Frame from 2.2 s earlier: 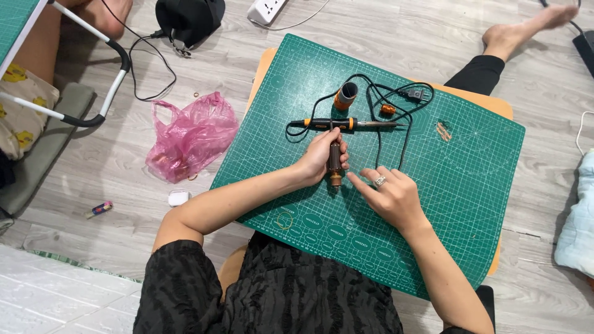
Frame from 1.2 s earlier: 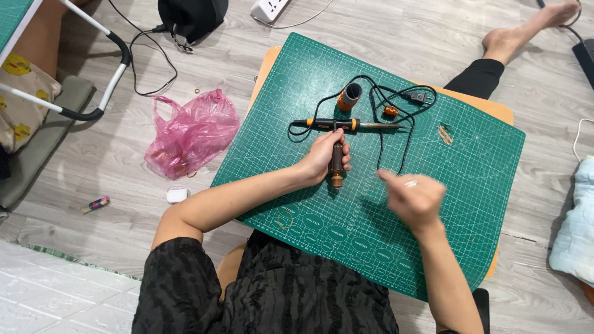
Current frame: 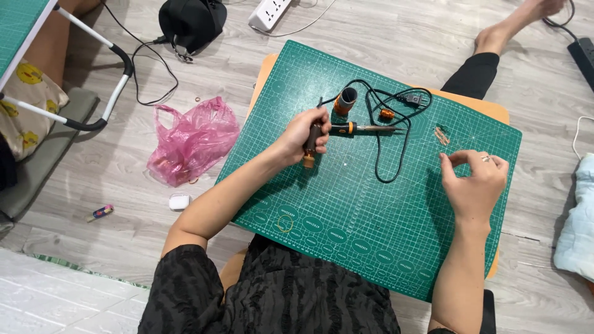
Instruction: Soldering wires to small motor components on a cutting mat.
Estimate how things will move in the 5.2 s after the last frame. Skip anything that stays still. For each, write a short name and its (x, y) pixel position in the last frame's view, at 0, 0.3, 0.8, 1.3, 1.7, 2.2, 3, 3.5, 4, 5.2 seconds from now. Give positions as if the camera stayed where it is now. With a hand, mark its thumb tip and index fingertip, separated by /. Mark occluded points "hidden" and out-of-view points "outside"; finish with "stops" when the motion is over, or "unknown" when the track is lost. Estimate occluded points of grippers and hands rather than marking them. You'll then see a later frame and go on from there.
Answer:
dark screwdriver with orange collar: (313, 139) (304, 128) (307, 131) (310, 135) (320, 142) (327, 150) (334, 154) (340, 155) (345, 154) (348, 158)
lap table with green cutting mat: (368, 172) (368, 172) (368, 172) (368, 172) (368, 172) (368, 172) (368, 172) (368, 172) (360, 165) (369, 158)
left hand: (325, 109)/(324, 120) (307, 93)/(310, 106) (315, 97)/(317, 110) (322, 102)/(323, 117) (335, 115)/(333, 130) (346, 124)/(341, 140) (358, 135)/(351, 147) (364, 144)/(354, 156) (370, 144)/(360, 155) (370, 145)/(365, 156)
right hand: (447, 154)/(451, 160) (446, 167)/(442, 146) (459, 153)/(464, 148) (469, 149)/(472, 153) (483, 151)/(484, 160) (487, 151)/(486, 157) (432, 163)/(464, 123) (420, 105)/(423, 111) (461, 75)/(462, 82) (447, 61)/(452, 87)

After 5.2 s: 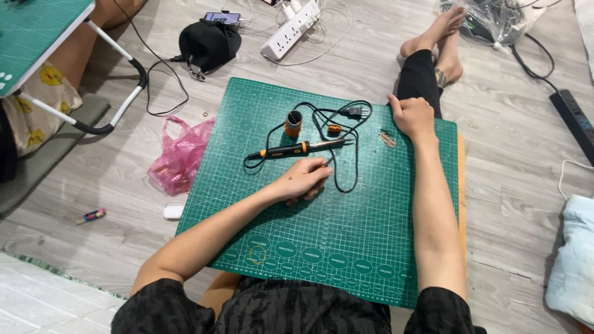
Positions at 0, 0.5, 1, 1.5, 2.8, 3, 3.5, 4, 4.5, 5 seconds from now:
dark screwdriver with orange collar: (309, 183) (309, 181) (308, 174) (311, 178) (325, 203) (323, 200) (320, 189) (326, 211) (322, 200) (323, 197)
lap table with green cutting mat: (330, 183) (333, 183) (319, 189) stops
left hand: (328, 170)/(324, 181) (329, 173)/(324, 182) (322, 172)/(318, 167) (326, 177)/(320, 172) (329, 215)/(336, 189) (333, 212)/(337, 188) (333, 195)/(331, 180) (336, 217)/(341, 204) (334, 207)/(337, 193) (335, 203)/(335, 190)
right hand: (391, 97)/(400, 118) (393, 96)/(398, 114) (390, 112)/(384, 113) (329, 188)/(326, 180) (347, 181)/(346, 182) (347, 180)/(347, 182) (349, 187)/(339, 189) (345, 193)/(342, 192) (342, 193)/(342, 197) (351, 201)/(341, 200)

